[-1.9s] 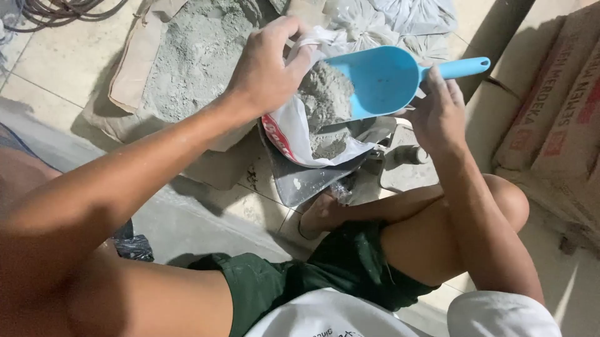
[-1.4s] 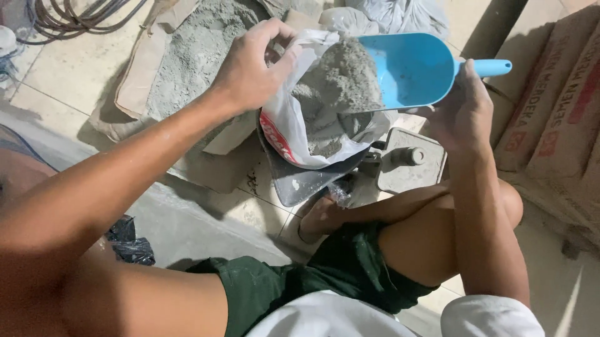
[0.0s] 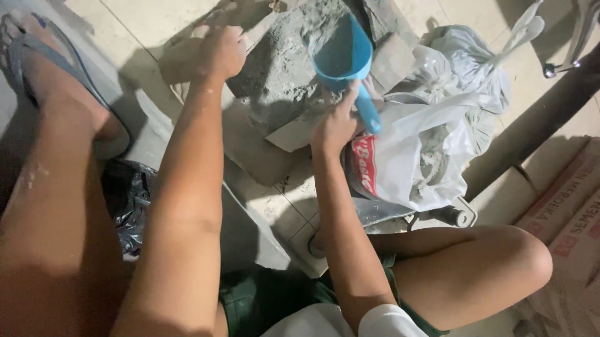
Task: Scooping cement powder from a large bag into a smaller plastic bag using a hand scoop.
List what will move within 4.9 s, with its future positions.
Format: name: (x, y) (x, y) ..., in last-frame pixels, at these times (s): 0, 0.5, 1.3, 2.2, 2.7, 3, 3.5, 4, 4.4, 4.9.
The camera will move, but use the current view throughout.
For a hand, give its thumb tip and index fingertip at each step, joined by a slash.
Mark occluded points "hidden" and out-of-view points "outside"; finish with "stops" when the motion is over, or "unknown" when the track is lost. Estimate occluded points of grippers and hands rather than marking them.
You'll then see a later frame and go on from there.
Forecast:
blue plastic hand scoop: (344, 58) (311, 61) (557, 154) (507, 176) (469, 155) (454, 148) (467, 150) (532, 158) (581, 156) (442, 84)
white plastic bag with red logo: (411, 154) (411, 154) (411, 154) (415, 159) (417, 164) (413, 163) (421, 163) (432, 158) (416, 149) (416, 149)
left hand: (240, 40)/(239, 44) (247, 46)/(245, 48) (464, 68)/(427, 59) (448, 103)/(438, 104) (463, 109)/(460, 110) (461, 107)/(461, 107) (461, 110)/(461, 104) (450, 106)/(445, 95) (351, 42)/outside (266, 37)/(258, 5)
right hand: (357, 87)/(348, 80) (295, 88)/(294, 74) outside (540, 197)/(548, 183) (496, 173)/(496, 159) (503, 161)/(500, 154) (525, 165)/(510, 156) outside/(587, 182) outside (489, 156)/(467, 135)

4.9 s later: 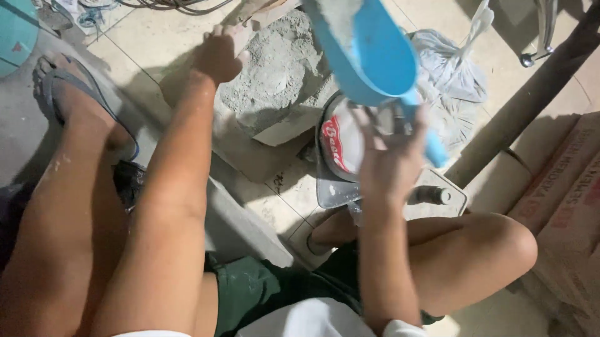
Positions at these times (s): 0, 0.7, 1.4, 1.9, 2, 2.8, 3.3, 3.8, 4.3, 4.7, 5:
blue plastic hand scoop: (375, 58) (300, 58) (276, 59) (319, 3) (367, 14) (526, 124) (455, 113) (418, 113) (432, 117) (493, 110) (493, 67)
white plastic bag with red logo: (356, 136) (356, 136) (356, 136) (356, 136) (356, 136) (390, 121) (389, 109) (387, 117) (385, 117) (392, 108) (379, 113)
left hand: (242, 53)/(233, 28) (243, 60)/(230, 51) (236, 54)/(231, 56) (229, 40)/(228, 48) (244, 27)/(244, 9) (381, 86)/(383, 84) (375, 69)/(374, 65) (383, 75)/(381, 74) (378, 73)/(375, 72) (369, 63)/(373, 54) (334, 54)/(331, 30)
right hand: (424, 112)/(409, 100) (301, 83)/(316, 78) (265, 66)/(268, 53) (293, 28)/outside (353, 30)/outside outside (471, 129)/(474, 112) (452, 115)/(443, 104) (484, 123)/(466, 111) (559, 133)/(538, 111) (560, 104)/(540, 68)

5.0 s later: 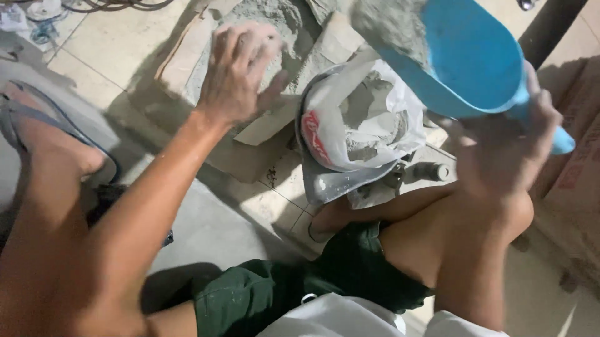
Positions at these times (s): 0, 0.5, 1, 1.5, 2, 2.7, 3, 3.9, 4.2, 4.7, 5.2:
blue plastic hand scoop: (464, 61) (273, 41) (261, 65) (279, 34) (490, 76) (427, 112) (421, 110) (395, 109) (393, 108) (384, 104) (395, 109)
white plastic bag with red logo: (361, 117) (361, 117) (361, 117) (361, 117) (367, 121) (361, 117) (362, 115) (356, 114) (354, 114) (340, 111) (335, 111)
left hand: (290, 69)/(282, 42) (204, 77)/(181, 45) (187, 76)/(188, 73) (211, 47)/(195, 29) (352, 95)/(346, 47) (358, 68)/(347, 72) (355, 69)/(349, 70) (347, 64)/(351, 59) (346, 62)/(351, 61) (334, 58)/(328, 61) (324, 55)/(319, 57)
right hand: (539, 101)/(517, 54) (307, 87)/(314, 58) (262, 79)/(268, 56) (295, 63)/(303, 3) outside/(579, 47) (444, 134)/(448, 119) (426, 123)/(433, 116) (435, 108)/(427, 108) (425, 103)/(420, 102) (406, 98)/(404, 85) (430, 108)/(420, 94)

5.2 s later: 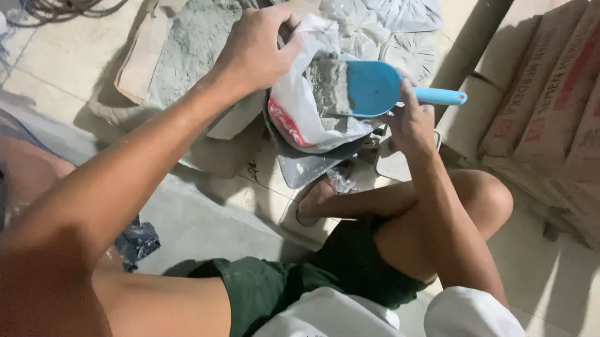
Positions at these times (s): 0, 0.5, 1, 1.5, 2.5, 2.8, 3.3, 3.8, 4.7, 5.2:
blue plastic hand scoop: (373, 89) (431, 87) (378, 44) (214, 56) (230, 38) (395, 3) (391, 94) (352, 93) (400, 85) (443, 58)
white plastic bag with red logo: (314, 94) (325, 104) (325, 104) (325, 104) (325, 104) (325, 104) (331, 103) (319, 107) (326, 99) (326, 91)
left hand: (297, 36)/(292, 39) (237, 66)/(224, 33) (167, 88)/(140, 59) (127, 87)/(129, 87) (159, 70)/(152, 60) (244, 37)/(241, 11) (318, 41)/(321, 40) (324, 46)/(327, 41) (316, 50)/(316, 41) (286, 38)/(289, 18)
right hand: (406, 85)/(396, 72) (482, 94)/(460, 77) (434, 77)/(420, 50) (244, 77)/(256, 51) (218, 65)/(204, 30) (466, 19)/outside (403, 98)/(404, 72) (373, 91)/(369, 76) (445, 85)/(426, 79) (510, 62)/(485, 55)

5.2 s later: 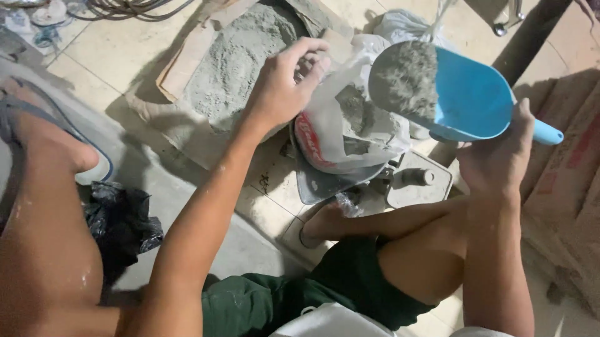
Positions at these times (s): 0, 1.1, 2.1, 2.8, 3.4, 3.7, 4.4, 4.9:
blue plastic hand scoop: (461, 96) outside (480, 21) (384, 104) (367, 118) (378, 117) (413, 124) (447, 107)
white plastic bag with red logo: (349, 117) (343, 122) (343, 122) (338, 123) (338, 127) (341, 123) (341, 118) (339, 123)
left hand: (323, 66)/(327, 50) (197, 47)/(194, 47) (283, 38)/(286, 32) (351, 55)/(355, 54) (364, 63)/(363, 60) (361, 67)/(362, 58) (355, 58)/(348, 58) (245, 85)/(242, 74)
right hand: (525, 105)/(501, 97) (342, 13)/outside (492, 1)/outside (381, 121)/(378, 100) (389, 115)/(387, 106) (409, 115)/(399, 104) (454, 131)/(438, 118) (496, 144)/(489, 120)

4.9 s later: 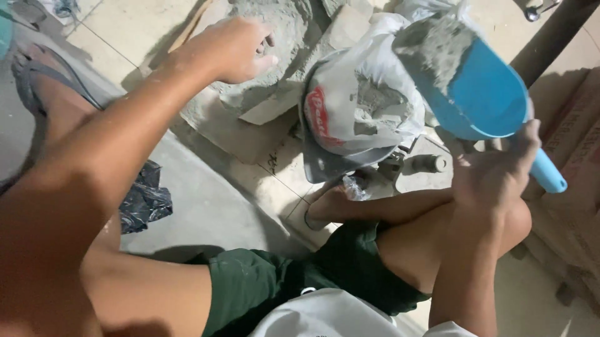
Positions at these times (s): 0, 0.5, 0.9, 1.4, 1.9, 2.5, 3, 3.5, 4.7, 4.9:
blue plastic hand scoop: (478, 89) (315, 43) (285, 56) (287, 54) (271, 42) (467, 57) (434, 107) (400, 104) (493, 71) (449, 37)
left hand: (268, 58)/(265, 46) (234, 45)/(227, 39) (217, 83)/(204, 47) (206, 73)/(193, 34) (206, 77)/(209, 76) (266, 104)/(259, 78) (358, 103)/(335, 65) (349, 83)/(340, 95) (250, 58)/(236, 28) (238, 54)/(219, 28)
right hand: (530, 128)/(521, 105) (347, 82)/(352, 64) (307, 84)/(308, 72) (281, 56)/(290, 35) (258, 55)/(251, 26) (543, 106)/(548, 59) (453, 122)/(462, 100) (414, 103)/(413, 95) (565, 116)/(547, 89) (521, 82)/(503, 62)

